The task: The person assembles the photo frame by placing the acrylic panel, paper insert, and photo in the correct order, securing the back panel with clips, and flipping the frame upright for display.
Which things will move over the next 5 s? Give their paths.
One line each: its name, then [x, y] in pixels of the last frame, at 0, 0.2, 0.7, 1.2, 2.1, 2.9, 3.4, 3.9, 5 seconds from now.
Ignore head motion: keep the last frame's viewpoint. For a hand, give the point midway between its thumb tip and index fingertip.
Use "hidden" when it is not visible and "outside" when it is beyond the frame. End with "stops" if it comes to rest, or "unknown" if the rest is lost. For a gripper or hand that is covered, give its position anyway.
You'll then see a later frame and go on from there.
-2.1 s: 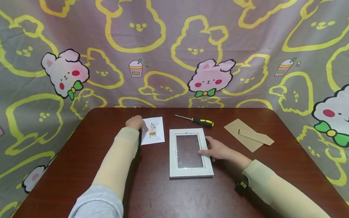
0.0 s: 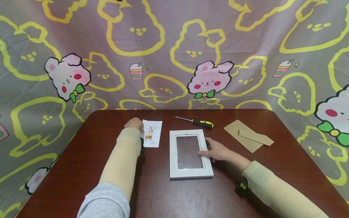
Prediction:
white photo card with deer drawing: [152, 133] [152, 133] [151, 134] [152, 134] [148, 130] [143, 124] [144, 123] [149, 125] [185, 139]
left hand: [141, 130] [141, 131] [141, 130] [141, 131] [139, 130] [136, 123] [139, 122] [146, 123] [188, 138]

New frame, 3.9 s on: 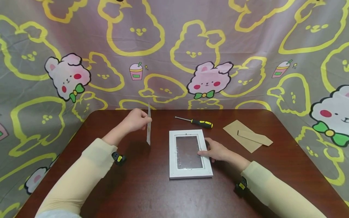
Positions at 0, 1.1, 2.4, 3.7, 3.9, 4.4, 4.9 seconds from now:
white photo card with deer drawing: [149, 125] [184, 139] [186, 151] [189, 153] stops
left hand: [146, 123] [188, 138] [195, 147] [199, 150] [197, 147] [178, 139] [167, 140]

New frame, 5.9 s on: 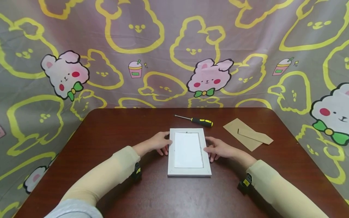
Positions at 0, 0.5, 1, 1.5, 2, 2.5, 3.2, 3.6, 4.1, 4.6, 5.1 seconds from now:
right hand: [204, 144] [204, 144] [203, 144] [203, 143] [204, 143] [221, 128] [248, 131] [244, 133] [245, 134] [248, 135] [248, 135]

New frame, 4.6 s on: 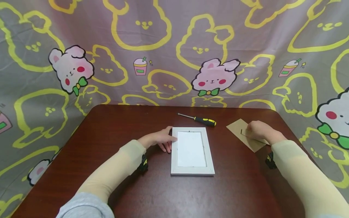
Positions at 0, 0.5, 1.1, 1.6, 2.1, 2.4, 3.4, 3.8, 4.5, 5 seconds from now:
brown back panel with stand: [249, 135] [249, 135] [248, 134] [247, 135] [248, 132] [250, 127] [214, 127] [199, 127] [192, 136] [193, 140]
right hand: [252, 136] [251, 136] [246, 134] [244, 133] [246, 130] [249, 127] [217, 126] [202, 127] [191, 135] [191, 138]

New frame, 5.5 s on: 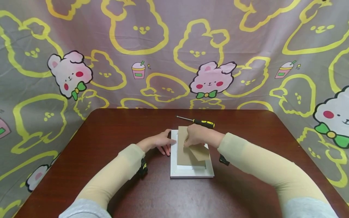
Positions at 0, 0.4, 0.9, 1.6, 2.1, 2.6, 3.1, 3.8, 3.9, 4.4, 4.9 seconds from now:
right hand: [189, 143] [187, 146] [187, 147] [187, 148] [187, 148] [188, 148] [188, 149] [188, 150] [188, 150] [190, 145] [202, 123]

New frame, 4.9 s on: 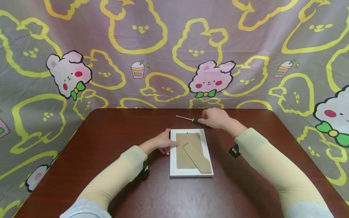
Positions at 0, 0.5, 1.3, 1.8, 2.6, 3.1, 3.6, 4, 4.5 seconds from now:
black and yellow screwdriver: [197, 121] [197, 121] [196, 120] [196, 120] [201, 117] [203, 114] [212, 116] [214, 123] [214, 130]
right hand: [202, 122] [205, 115] [196, 121] [197, 122] [202, 119] [205, 116] [211, 117] [207, 123] [206, 132]

